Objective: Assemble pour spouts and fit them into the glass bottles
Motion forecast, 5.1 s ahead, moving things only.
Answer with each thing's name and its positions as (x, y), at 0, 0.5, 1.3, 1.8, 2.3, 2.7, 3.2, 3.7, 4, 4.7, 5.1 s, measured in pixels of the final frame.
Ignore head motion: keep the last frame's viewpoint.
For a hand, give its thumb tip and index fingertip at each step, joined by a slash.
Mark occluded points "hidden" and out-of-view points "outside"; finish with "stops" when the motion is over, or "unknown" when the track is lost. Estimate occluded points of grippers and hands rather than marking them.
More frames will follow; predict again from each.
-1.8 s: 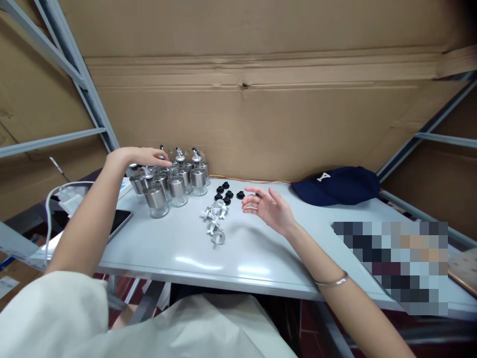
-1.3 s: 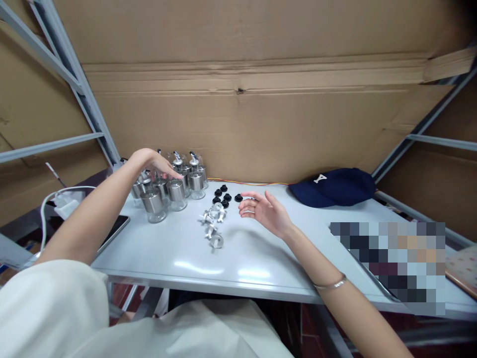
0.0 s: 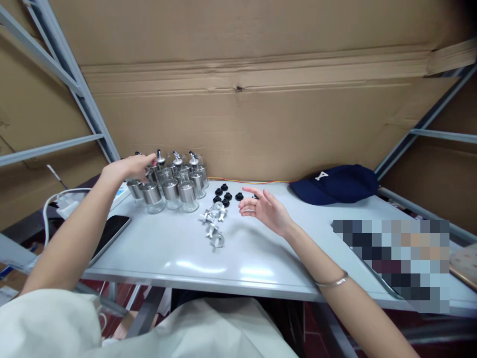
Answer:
silver metal pour spout: hidden hidden hidden hidden (233, 204) (234, 201) (236, 209) (239, 212) stops
small black spout tip: hidden hidden hidden hidden hidden hidden hidden hidden hidden (269, 220) (253, 199)
left hand: (144, 180)/(153, 168) (151, 177)/(158, 163) (233, 203)/(232, 206) (225, 212)/(224, 211) (232, 202)/(227, 205) (235, 205)/(228, 207) (237, 222)/(242, 211) (239, 225)/(244, 216) stops
right hand: (261, 188)/(244, 190) (260, 189)/(243, 191) (230, 209)/(230, 214) (238, 214)/(234, 214) (235, 211)/(238, 214) (241, 201)/(239, 203) (241, 203)/(238, 206) (254, 196)/(252, 200) (273, 213)/(272, 216) (274, 219)/(270, 218) (254, 200)/(251, 199)

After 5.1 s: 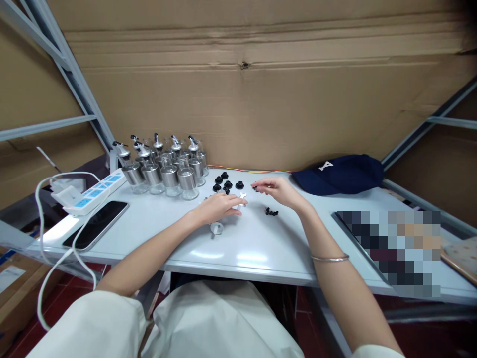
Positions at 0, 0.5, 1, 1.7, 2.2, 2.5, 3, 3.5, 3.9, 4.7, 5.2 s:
silver metal pour spout: (241, 201) (242, 200) (243, 198) (246, 201) (242, 198) (241, 198) (246, 189) stops
black round stopper: (217, 188) (217, 188) (217, 188) (217, 188) (217, 188) (219, 189) (221, 191) (223, 193) (222, 187) (238, 188) (239, 192)
left hand: (241, 213)/(246, 206) (241, 213)/(246, 206) (241, 212)/(247, 204) (244, 214)/(249, 207) (241, 210)/(243, 199) (238, 204)/(236, 193) (222, 192)/(225, 193) (224, 193)/(229, 195) (220, 188)/(225, 187) (235, 192)/(235, 185) (237, 196)/(238, 188)
right hand: (255, 188)/(252, 188) (248, 194)/(248, 194) (249, 193)/(240, 189) (253, 196)/(245, 196) (245, 192)/(237, 191) (241, 193)/(244, 197) (248, 184)/(249, 186) (248, 184)/(250, 186) (248, 183)/(251, 187) (248, 184)/(250, 186) (247, 190)/(250, 191)

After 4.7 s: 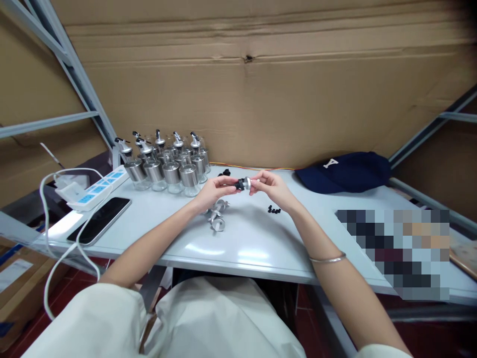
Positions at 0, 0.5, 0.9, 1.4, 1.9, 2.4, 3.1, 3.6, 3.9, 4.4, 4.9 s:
silver metal pour spout: (247, 184) (247, 188) (247, 191) (247, 186) hidden hidden hidden hidden hidden hidden (240, 200)
black round stopper: (240, 185) (241, 189) (242, 191) (242, 186) (242, 187) (242, 194) stops
left hand: (237, 189)/(237, 182) (239, 193)/(240, 186) (240, 196)/(239, 189) (241, 190)/(240, 185) (240, 189)/(242, 182) (244, 197)/(239, 189) (243, 197)/(235, 192) (243, 199)/(236, 192) (244, 200)/(236, 193) (241, 202)/(233, 192) (238, 201)/(237, 190)
right hand: (251, 181)/(253, 183) (249, 187)/(252, 189) (248, 190)/(251, 191) (246, 184)/(244, 184) (240, 192)/(240, 186) (243, 199)/(241, 193) (244, 199)/(242, 193) (244, 201)/(241, 193) stops

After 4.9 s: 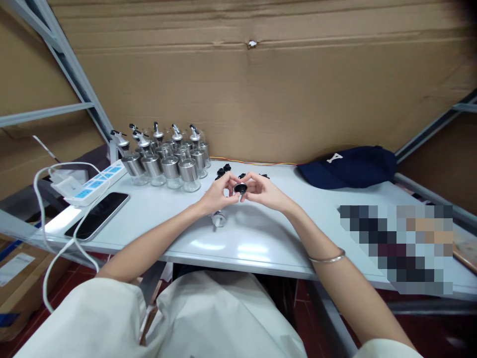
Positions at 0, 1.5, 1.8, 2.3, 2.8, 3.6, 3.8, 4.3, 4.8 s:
silver metal pour spout: (241, 195) (245, 184) (246, 187) (245, 184) (247, 189) (246, 188) (246, 188) (243, 182) (244, 184)
black spout lever cap: hidden hidden (264, 181) (266, 189) (266, 181) (247, 177) stops
left hand: (239, 196)/(238, 185) (243, 197)/(249, 187) (243, 198)/(249, 190) (242, 195)/(249, 179) (244, 200)/(248, 192) (244, 201)/(247, 195) (244, 201)/(248, 194) (243, 196)/(243, 164) (244, 198)/(245, 165)
right hand: (243, 198)/(242, 187) (273, 177)/(268, 177) (268, 186)/(262, 184) (274, 189)/(268, 189) (270, 184)/(269, 185) (248, 179)/(254, 178) (248, 179)/(254, 179) (248, 179)/(252, 178) (248, 178)/(245, 174)

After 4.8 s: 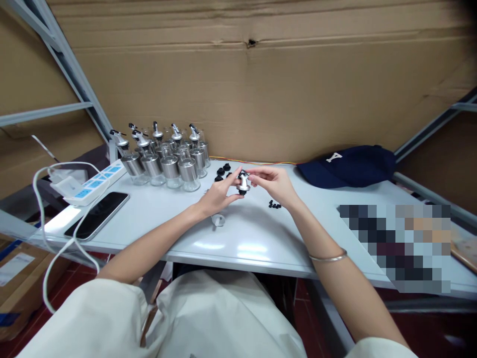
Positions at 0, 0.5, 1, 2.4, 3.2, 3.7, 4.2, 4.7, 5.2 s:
silver metal pour spout: (243, 183) (244, 182) (242, 179) (238, 175) (228, 187) (231, 186) (237, 190) (240, 193) (241, 196)
black round stopper: (242, 192) (243, 191) (241, 186) (239, 183) (228, 192) (231, 194) (234, 196) (236, 199) (235, 200)
black spout lever cap: (244, 174) (245, 174) (242, 170) (257, 178) (254, 165) (258, 157) (248, 184) (249, 181) (247, 185)
left hand: (244, 197)/(245, 165) (243, 197)/(244, 166) (242, 193)/(240, 162) (239, 191)/(237, 163) (234, 176)/(237, 176) (241, 182)/(244, 178) (243, 181)/(243, 181) (246, 185)/(246, 185) (247, 189)/(248, 189)
right hand: (248, 177)/(245, 173) (249, 177)/(245, 173) (238, 190)/(237, 166) (256, 170)/(252, 170) (265, 170)/(253, 168) (257, 163)/(259, 163) (249, 181)/(248, 181) (249, 179)/(246, 174) (246, 182)/(245, 182)

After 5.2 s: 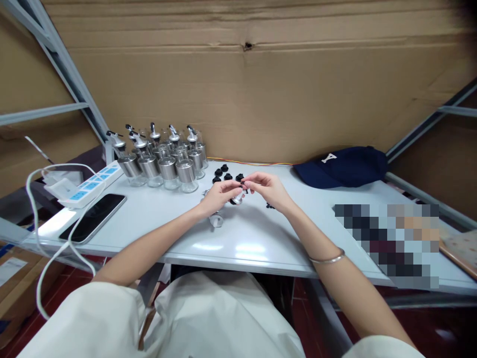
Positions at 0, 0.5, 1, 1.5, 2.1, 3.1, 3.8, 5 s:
silver metal pour spout: (238, 197) (236, 193) (237, 194) (233, 185) (234, 189) (239, 178) hidden (243, 174)
black round stopper: (233, 201) (232, 198) (232, 199) (230, 194) (232, 196) (242, 182) (239, 187) (240, 180)
black spout lever cap: (244, 186) (246, 183) (245, 187) (236, 177) (237, 180) hidden hidden (250, 168)
left hand: (245, 190)/(246, 190) (243, 187)/(238, 184) (242, 187)/(240, 180) (237, 178)/(232, 177) (238, 180)/(232, 180) (237, 178)/(234, 175) (241, 182)/(241, 181) (239, 183)/(233, 170)
right hand: (244, 183)/(243, 183) (245, 180)/(246, 179) (242, 183)/(243, 184) (235, 195)/(232, 176) (236, 198)/(234, 183) (246, 178)/(239, 176) (240, 186)/(240, 184) (243, 185)/(251, 184)

